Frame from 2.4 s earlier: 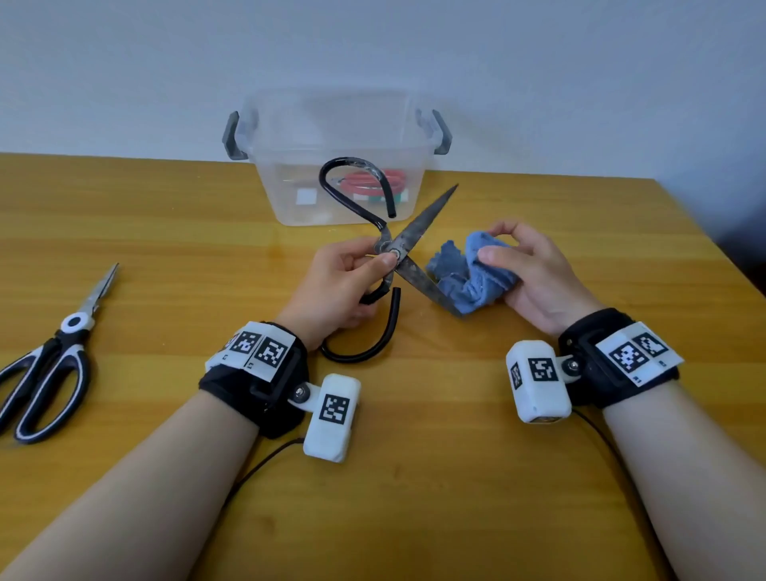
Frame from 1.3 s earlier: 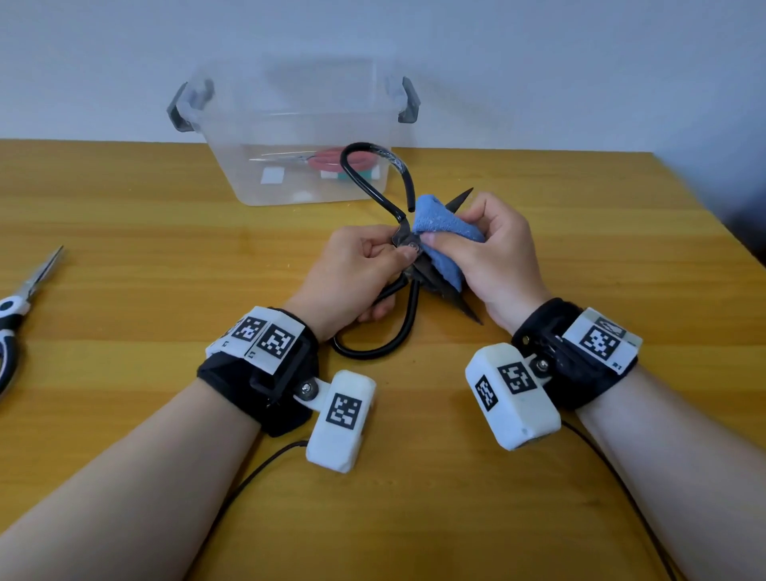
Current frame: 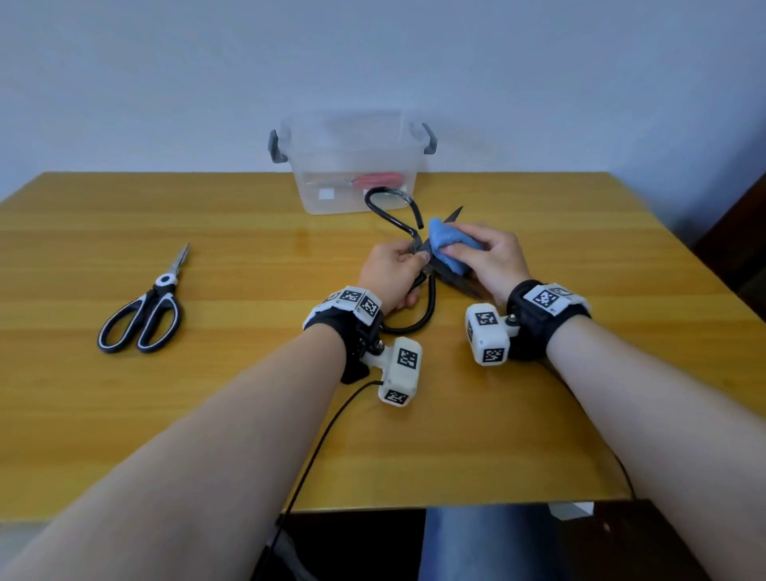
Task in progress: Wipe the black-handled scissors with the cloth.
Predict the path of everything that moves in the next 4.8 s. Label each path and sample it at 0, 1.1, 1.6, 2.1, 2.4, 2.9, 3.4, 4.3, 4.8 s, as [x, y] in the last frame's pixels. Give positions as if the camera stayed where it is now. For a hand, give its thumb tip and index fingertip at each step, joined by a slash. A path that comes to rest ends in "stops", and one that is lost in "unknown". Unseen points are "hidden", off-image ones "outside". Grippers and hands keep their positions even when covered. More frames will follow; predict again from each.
black loop-handled scissors: [425, 253] [393, 258] stops
blue cloth: [451, 246] [419, 262] [426, 245] [424, 242] [419, 256] [417, 257] [419, 256] [428, 238] [426, 240]
left hand: [423, 252]/[427, 262] [394, 260]/[396, 273] [395, 257]/[396, 274] [396, 257]/[397, 274] [397, 261]/[395, 280] [400, 263]/[397, 281] [398, 261]/[396, 278] stops
right hand: [442, 247]/[443, 223] [398, 256]/[405, 251] [410, 235]/[424, 232] [405, 233]/[422, 227] [400, 246]/[419, 242] [394, 249]/[408, 244] [394, 249]/[402, 243] [417, 224]/[426, 223] [415, 226]/[419, 224]

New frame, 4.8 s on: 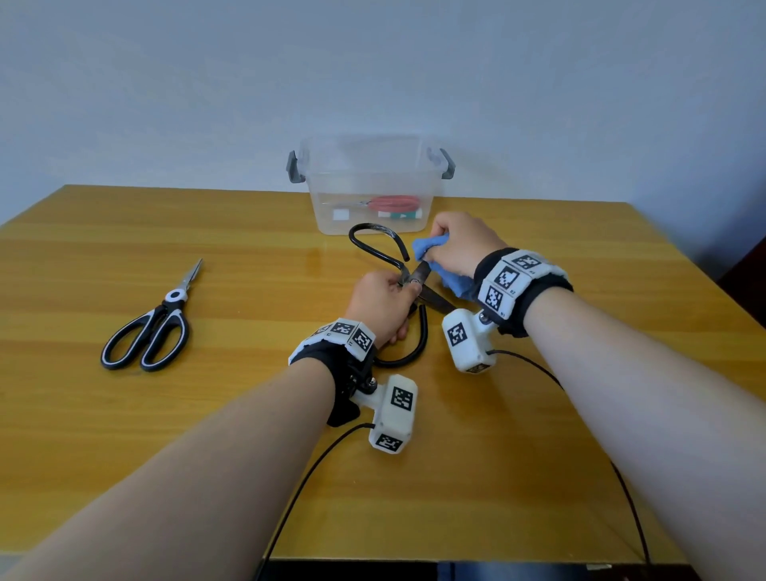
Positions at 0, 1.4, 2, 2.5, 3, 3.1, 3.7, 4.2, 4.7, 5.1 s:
blue cloth: [442, 265] [453, 272] [442, 282] [442, 280] [473, 254] [474, 252] [425, 279] [419, 269] [433, 248] [447, 237]
right hand: [431, 251]/[435, 249] [432, 258]/[451, 256] [419, 277]/[409, 266] [421, 272]/[423, 268] [469, 233]/[473, 227] [470, 234]/[474, 223] [417, 280]/[408, 274] [409, 271]/[418, 260] [437, 247]/[446, 241] [454, 229]/[456, 205]

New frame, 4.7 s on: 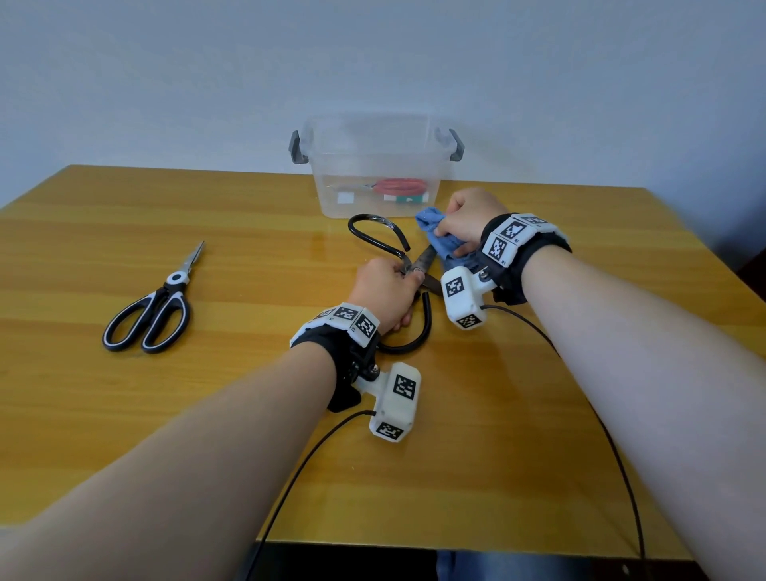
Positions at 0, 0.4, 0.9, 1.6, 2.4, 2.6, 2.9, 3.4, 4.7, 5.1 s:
black loop-handled scissors: [415, 271] [412, 268] [412, 269] [414, 267] [407, 258] [407, 258] [407, 257] stops
blue cloth: [439, 234] [453, 221] [421, 258] [443, 217] [410, 247] [411, 242] [420, 233] [433, 231] [442, 226] [430, 241]
left hand: [417, 270]/[411, 286] [417, 264]/[415, 273] [413, 273]/[411, 297] [415, 267]/[410, 281] [409, 257]/[403, 284] [408, 256]/[405, 277] [408, 255]/[404, 276] [407, 252]/[408, 266] stops
right hand: [443, 232]/[452, 226] [461, 213]/[463, 188] [417, 266]/[416, 255] [457, 214]/[457, 207] [412, 250]/[401, 236] [415, 243]/[404, 233] [427, 230]/[421, 224] [437, 214]/[412, 207] [439, 207]/[443, 214] [418, 217]/[417, 221]

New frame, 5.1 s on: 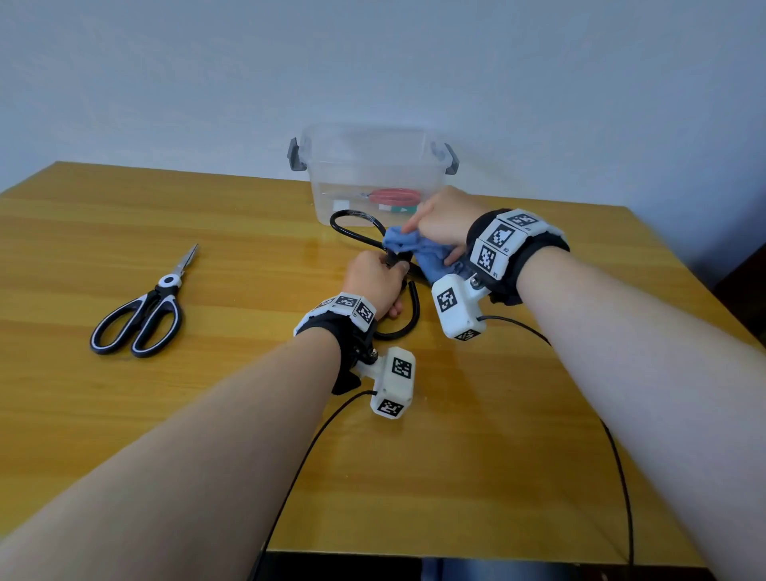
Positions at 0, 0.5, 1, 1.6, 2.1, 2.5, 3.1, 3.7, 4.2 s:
black loop-handled scissors: [399, 261] [397, 266] [397, 265] [401, 262] [397, 266] [401, 265] [394, 246] [365, 202] [388, 179]
blue cloth: [425, 252] [409, 262] [410, 258] [447, 226] [409, 262] [431, 240] [477, 226] [465, 272] [437, 200]
left hand: [402, 263]/[404, 279] [397, 267]/[399, 293] [400, 265]/[402, 288] [404, 260]/[402, 279] [399, 267]/[399, 288] [403, 264]/[402, 282] [398, 245]/[397, 262] [359, 191]/[356, 203] [386, 173]/[382, 197]
right hand: [414, 228]/[412, 231] [398, 238]/[416, 246] [398, 237]/[409, 243] [440, 202]/[435, 197] [397, 246]/[400, 247] [427, 221]/[425, 227] [473, 198]/[463, 182] [459, 262]/[465, 256] [412, 178]/[418, 175]

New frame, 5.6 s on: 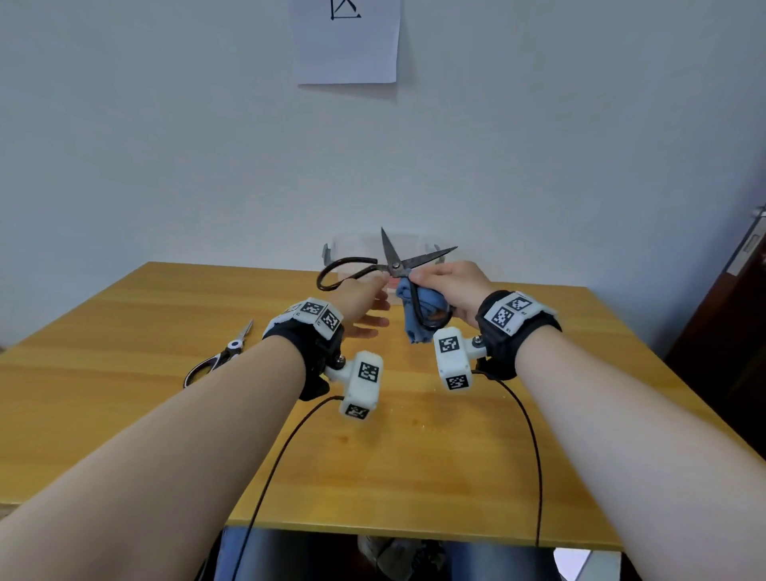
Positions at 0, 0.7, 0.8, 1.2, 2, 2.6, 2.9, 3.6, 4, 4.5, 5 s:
black loop-handled scissors: [396, 267] [390, 336] [398, 342] [397, 346] stops
blue cloth: [419, 308] [454, 325] [439, 331] [417, 346] [420, 326] [418, 345] [417, 338] [410, 331] [407, 333] [418, 345] [418, 344]
left hand: [388, 274]/[392, 300] [386, 324]/[390, 338] [394, 335]/[396, 348] [391, 336]/[396, 349] [393, 339]/[392, 349] [394, 346]/[395, 350] stops
right hand: [411, 277]/[410, 280] [439, 309]/[453, 292] [424, 315]/[431, 296] [403, 335]/[406, 330] [419, 314]/[411, 306] [398, 337]/[401, 334] [401, 331]/[399, 326] [409, 332]/[391, 324] [401, 341]/[394, 331] [398, 333]/[385, 340] [396, 337]/[389, 340]

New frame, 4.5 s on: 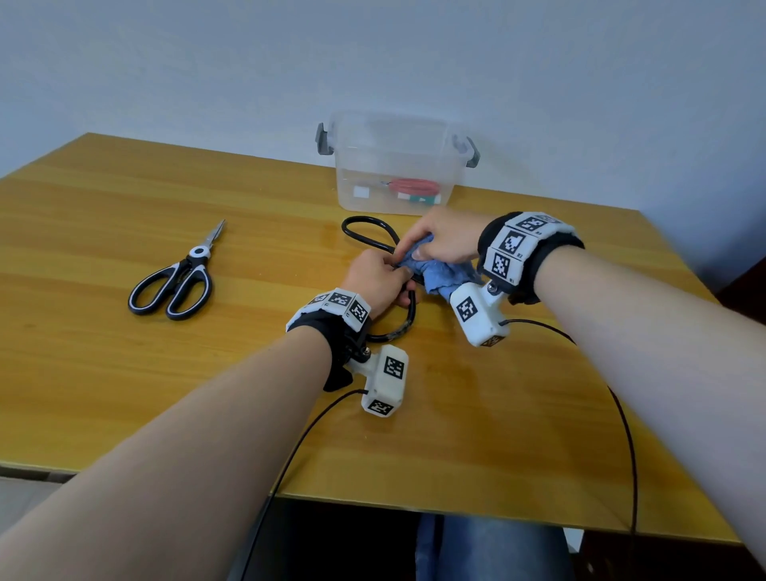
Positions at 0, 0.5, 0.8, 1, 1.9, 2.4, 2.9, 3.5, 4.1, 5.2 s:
blue cloth: [438, 271] [438, 268] [446, 259] [433, 270] [427, 260] [431, 259] [434, 273] [445, 272] [451, 265] [452, 268]
right hand: [413, 253]/[395, 260] [409, 258]/[400, 261] [420, 236]/[411, 238] [401, 261]/[397, 256] [396, 246]/[396, 245] [402, 248]/[403, 244] [401, 255]/[404, 254] [413, 253]/[408, 249] [427, 248]/[420, 236] [426, 262]/[425, 257]

